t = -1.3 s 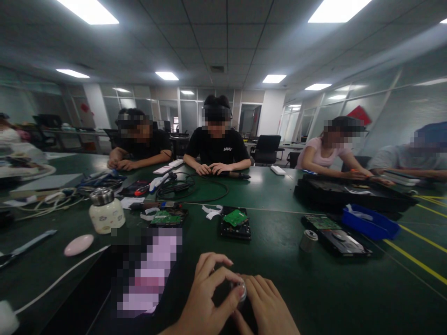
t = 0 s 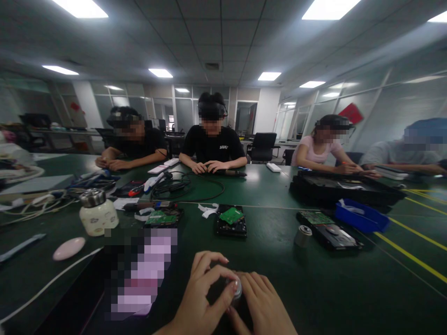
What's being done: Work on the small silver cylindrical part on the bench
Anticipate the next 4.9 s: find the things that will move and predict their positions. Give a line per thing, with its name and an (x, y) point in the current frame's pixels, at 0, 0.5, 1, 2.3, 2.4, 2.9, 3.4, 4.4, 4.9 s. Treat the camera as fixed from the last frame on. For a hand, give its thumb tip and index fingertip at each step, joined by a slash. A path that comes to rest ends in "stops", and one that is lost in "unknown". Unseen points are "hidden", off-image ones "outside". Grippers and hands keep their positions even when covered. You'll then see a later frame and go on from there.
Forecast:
left hand: (233, 283)/(238, 281) (233, 282)/(236, 281) (222, 274)/(224, 276) (234, 283)/(243, 278) (234, 283)/(244, 277) (217, 265)/(222, 258) (221, 265)/(227, 261) (236, 284)/(243, 283) (231, 281)/(243, 272)

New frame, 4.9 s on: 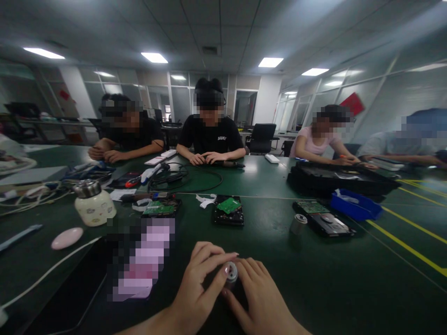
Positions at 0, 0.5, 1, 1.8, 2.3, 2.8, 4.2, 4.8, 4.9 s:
small silver cylindrical motor: (230, 274) (229, 273) (229, 275) (229, 275) (229, 275) (231, 276) (232, 275) (223, 263) (223, 263)
left hand: (228, 266)/(240, 258) (233, 280)/(228, 244) (239, 290)/(235, 250) (217, 252)/(221, 251) (215, 254)/(216, 245) (226, 269)/(234, 261) (225, 295)/(236, 256) (221, 272)/(224, 247) (221, 274)/(225, 248)
right hand: (228, 288)/(224, 271) (229, 290)/(225, 271) (230, 293)/(226, 272) (227, 290)/(223, 267) (227, 290)/(225, 266) (229, 291)/(224, 273) (240, 269)/(244, 275) (253, 254)/(251, 257) (252, 255)/(251, 255)

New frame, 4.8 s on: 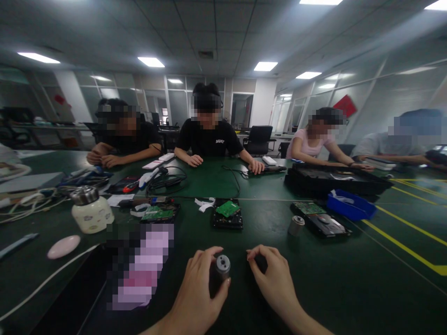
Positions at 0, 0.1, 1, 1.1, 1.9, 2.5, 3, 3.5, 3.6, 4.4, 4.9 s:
small silver cylindrical motor: (223, 267) (223, 267) (234, 279) (235, 279) (229, 272) (232, 272) (229, 272) (229, 272) stops
left hand: (220, 277)/(223, 251) (221, 278)/(224, 252) (232, 295)/(236, 275) (232, 295)/(236, 275) (222, 282)/(225, 252) (225, 288)/(241, 264) (233, 283)/(222, 249) (233, 285)/(224, 246) (235, 291)/(228, 245) (235, 296)/(239, 260) (231, 291)/(240, 264)
right hand: (252, 257)/(250, 260) (251, 258)/(250, 258) (244, 270)/(245, 282) (243, 270)/(244, 283) (246, 271)/(240, 254) (235, 295)/(223, 269) (236, 295)/(223, 268) (237, 295)/(223, 267) (233, 295)/(223, 268) (232, 294)/(224, 274) (232, 295)/(223, 273)

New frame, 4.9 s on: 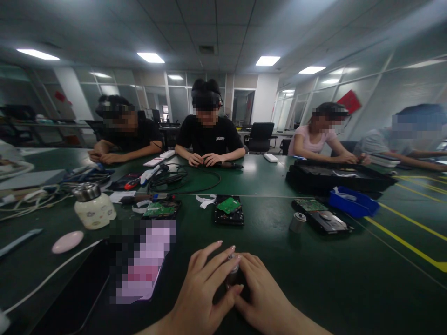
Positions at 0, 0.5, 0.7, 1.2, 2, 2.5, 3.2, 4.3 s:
left hand: (233, 286)/(241, 259) (229, 287)/(243, 264) (228, 269)/(235, 255) (224, 250)/(224, 247) (223, 258)/(224, 261) (228, 262)/(234, 259) (233, 264)/(234, 251) (210, 248)/(210, 236)
right hand: (234, 290)/(225, 268) (233, 287)/(221, 263) (234, 288)/(222, 262) stops

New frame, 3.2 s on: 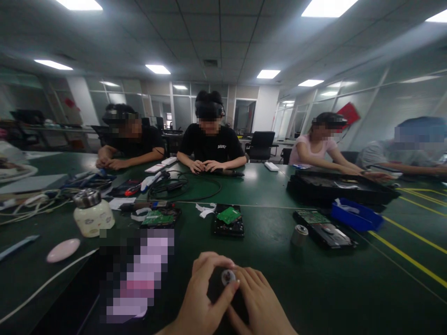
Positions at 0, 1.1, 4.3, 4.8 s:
left hand: (232, 280)/(234, 266) (208, 261)/(209, 248) unknown

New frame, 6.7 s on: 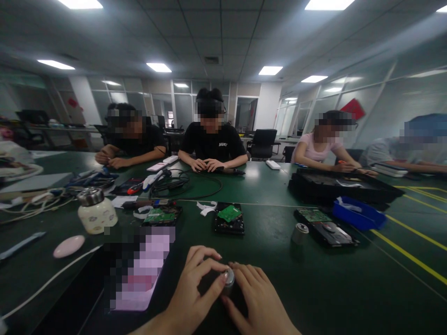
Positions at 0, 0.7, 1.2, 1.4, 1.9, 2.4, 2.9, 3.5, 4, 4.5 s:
left hand: (225, 275)/(229, 273) (211, 257)/(216, 252) (214, 258)/(217, 254) (221, 266)/(228, 261) (226, 271)/(235, 264) (227, 277)/(230, 272) (226, 275)/(231, 270) (226, 266)/(231, 267) (214, 260)/(218, 256) (221, 268)/(226, 265)

